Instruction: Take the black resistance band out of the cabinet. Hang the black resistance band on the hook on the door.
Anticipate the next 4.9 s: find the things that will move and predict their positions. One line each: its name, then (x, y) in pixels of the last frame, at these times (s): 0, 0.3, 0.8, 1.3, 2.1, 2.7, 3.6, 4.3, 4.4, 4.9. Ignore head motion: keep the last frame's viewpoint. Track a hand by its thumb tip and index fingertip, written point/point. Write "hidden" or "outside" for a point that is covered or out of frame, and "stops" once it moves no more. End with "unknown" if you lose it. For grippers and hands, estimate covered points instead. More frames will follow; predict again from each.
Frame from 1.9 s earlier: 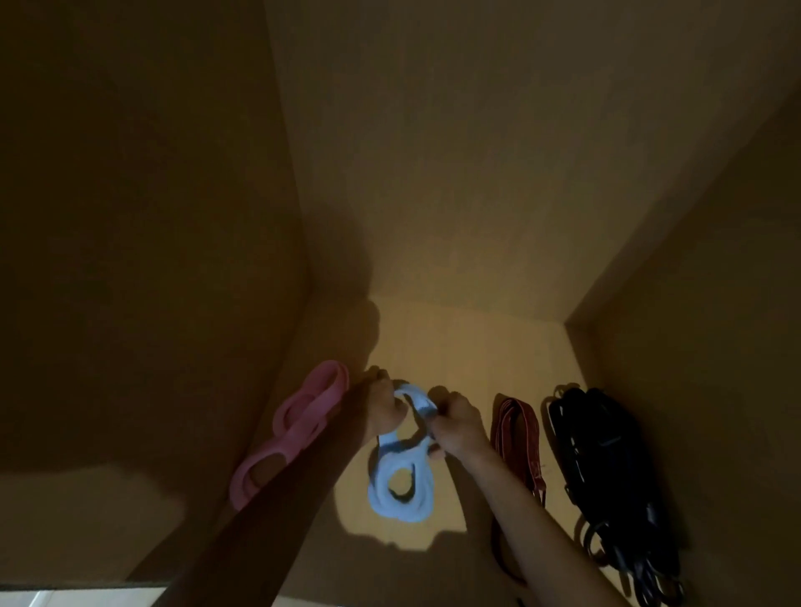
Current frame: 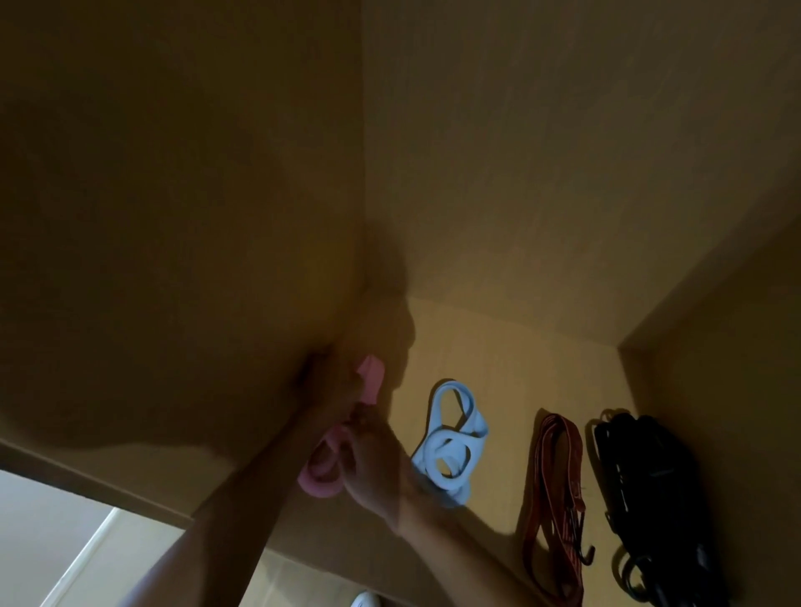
blue figure-eight resistance band: (452, 443) (452, 443) (447, 451) (424, 428) (424, 428) (424, 428) hidden hidden hidden hidden
pink figure-eight resistance band: (338, 432) (349, 436) (333, 416) (333, 416) (333, 416) (333, 416) hidden hidden hidden hidden
black resistance band with hooks: (657, 507) (657, 507) (657, 507) (646, 483) (650, 508) outside hidden hidden hidden hidden
left hand: (356, 369)/(340, 358) (375, 399)/(371, 394) (464, 382)/(459, 389) (583, 436)/(586, 432) (561, 424)/(567, 424) (625, 582)/(629, 589) outside unknown
right hand: (338, 435)/(330, 434) (390, 434)/(380, 444) (525, 416)/(512, 403) (592, 486)/(685, 485) (639, 509)/(635, 500) outside unknown

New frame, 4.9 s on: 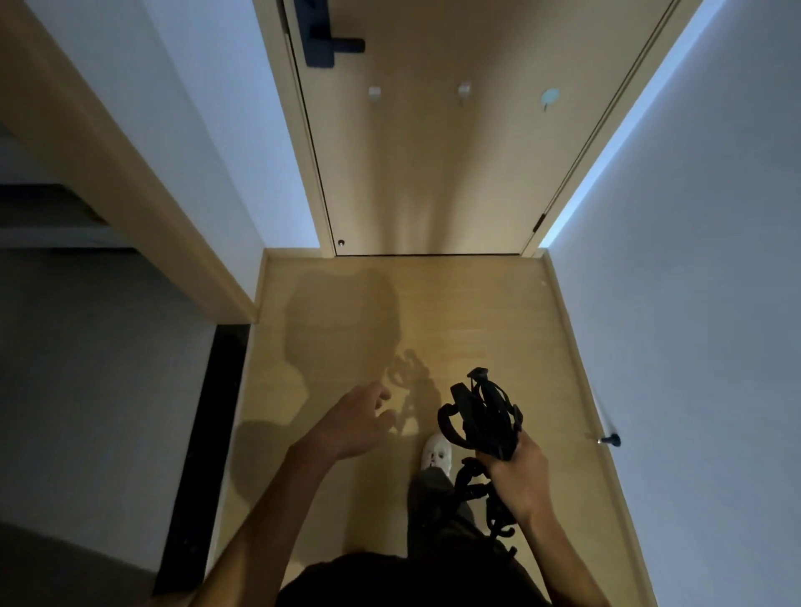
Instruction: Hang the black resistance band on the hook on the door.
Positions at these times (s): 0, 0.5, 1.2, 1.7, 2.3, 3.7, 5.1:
black resistance band with hooks: (486, 438) (466, 265) (417, 128) (420, 38) outside outside outside
left hand: (394, 405)/(392, 391) (389, 293)/(388, 294) (398, 123)/(401, 103) (419, 58)/(413, 57) outside outside outside
right hand: (479, 452)/(486, 438) (466, 272)/(468, 266) (407, 133)/(413, 124) (405, 39)/(403, 28) (401, 8)/outside outside outside

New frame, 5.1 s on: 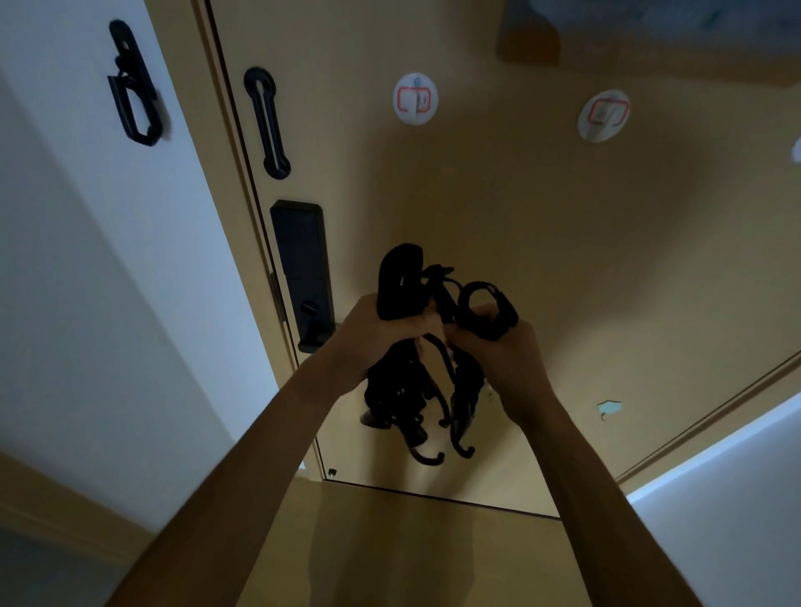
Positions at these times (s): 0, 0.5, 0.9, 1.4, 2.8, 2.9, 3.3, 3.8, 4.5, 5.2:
black resistance band with hooks: (473, 338) (475, 323) (481, 320) (466, 330) (480, 311) (487, 293) (503, 271) (508, 234) (485, 65) outside
black resistance band with hooks: (399, 344) (406, 328) (402, 321) (400, 329) (412, 358) (409, 357) (418, 301) (411, 269) (397, 116) outside
left hand: (437, 320)/(436, 320) (441, 297)/(448, 293) (442, 293)/(440, 308) (435, 306)/(432, 312) (457, 353)/(460, 338) (461, 352)/(458, 339) (465, 294)/(460, 286) (460, 250)/(460, 232) (447, 111)/(438, 117) outside
right hand: (448, 324)/(453, 333) (446, 325)/(435, 305) (480, 303)/(477, 317) (462, 330)/(451, 321) (466, 320)/(457, 313) (479, 298)/(471, 295) (483, 304)/(478, 243) (499, 253)/(504, 245) (480, 96)/(478, 111) outside

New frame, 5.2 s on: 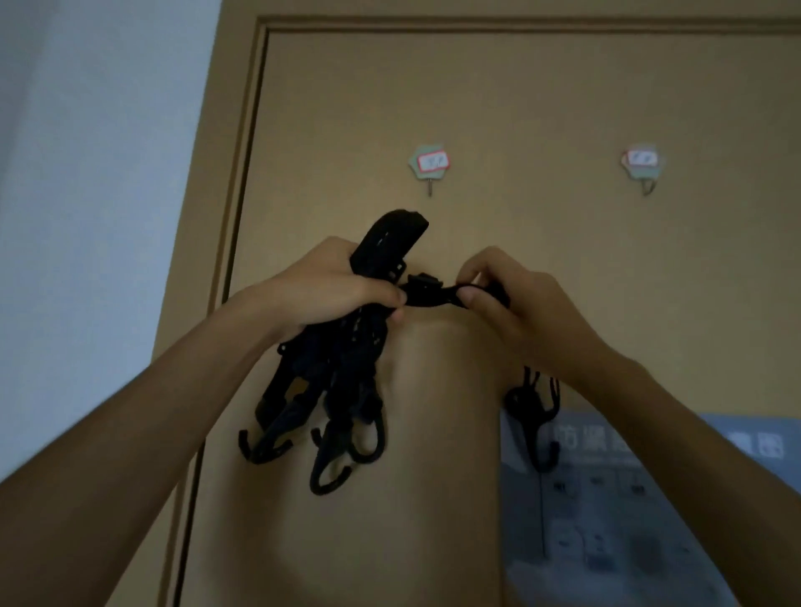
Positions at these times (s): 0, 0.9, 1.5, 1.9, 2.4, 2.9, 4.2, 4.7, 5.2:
black resistance band with hooks: (436, 293) (428, 195) (430, 187) (428, 228) (436, 250) (452, 310) stops
black resistance band with hooks: (347, 325) (366, 237) (368, 224) (373, 265) (334, 297) (395, 560) hidden hidden outside
left hand: (405, 301)/(400, 304) (409, 195)/(395, 181) (408, 185)/(397, 165) (422, 214)/(407, 206) (384, 229)/(378, 236) (461, 425)/(451, 460) outside unknown
right hand: (462, 290)/(461, 291) (448, 186)/(459, 181) (449, 173)/(457, 170) (439, 202)/(446, 207) (462, 265)/(458, 264) (503, 486)/(489, 490) outside outside outside

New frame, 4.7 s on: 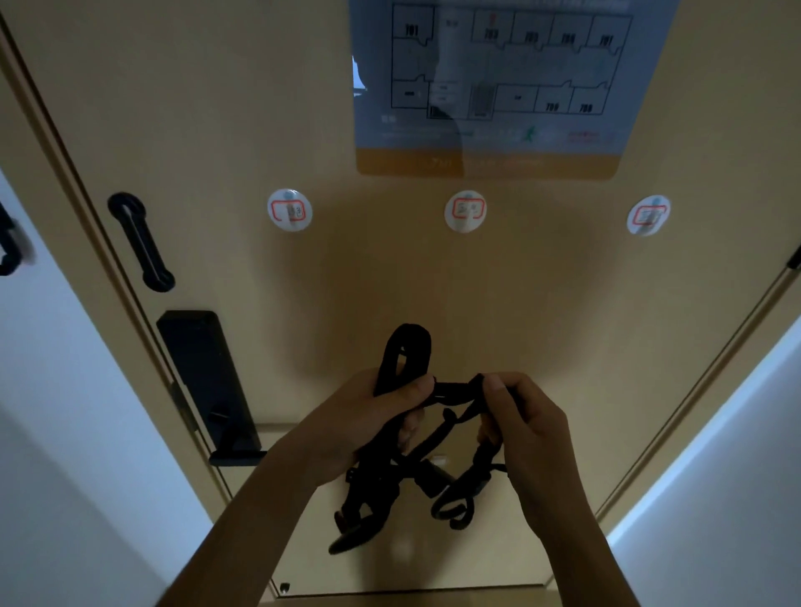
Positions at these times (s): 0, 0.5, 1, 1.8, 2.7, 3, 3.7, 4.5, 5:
black resistance band with hooks: (466, 419) (431, 371) (443, 381) (508, 333) (482, 373) (475, 393) (489, 323) (493, 275) (537, 198)
black resistance band with hooks: (386, 432) (363, 373) (356, 350) (386, 325) (431, 331) (419, 322) (423, 343) (428, 305) (435, 230)
left hand: (433, 378)/(419, 418) (399, 326)/(402, 349) (375, 301)/(381, 327) (435, 307)/(430, 326) (460, 294)/(441, 340) (441, 282)/(428, 317) (473, 350)/(473, 334) (489, 279)/(496, 281) (520, 196)/(491, 211)
right hand: (483, 380)/(468, 395) (434, 352)/(425, 361) (460, 352)/(445, 357) (530, 289)/(518, 324) (483, 320)/(457, 346) (480, 351)/(466, 373) (491, 301)/(482, 306) (489, 270)/(492, 268) (529, 204)/(539, 206)

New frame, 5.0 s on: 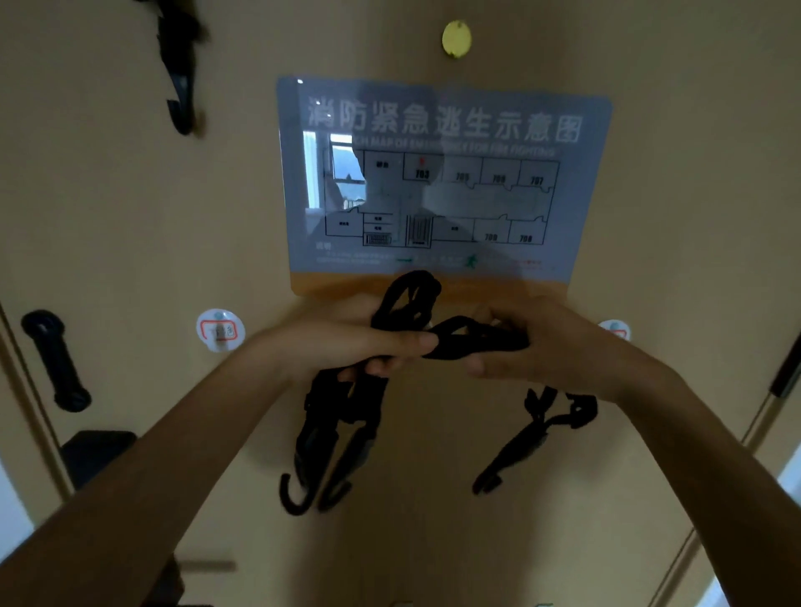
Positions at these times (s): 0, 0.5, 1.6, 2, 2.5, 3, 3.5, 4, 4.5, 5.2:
black resistance band with hooks: (178, 50) (178, 50) (178, 50) (178, 50) (178, 50) (178, 50) outside outside outside outside
black resistance band with hooks: (469, 338) (498, 188) outside outside outside outside stops
black resistance band with hooks: (354, 373) (385, 217) outside outside outside outside outside outside outside outside
left hand: (439, 347)/(426, 345) (473, 192)/(448, 197) outside outside outside outside outside outside outside outside
right hand: (455, 350)/(474, 345) (512, 198)/(530, 235) outside outside outside outside outside outside outside outside

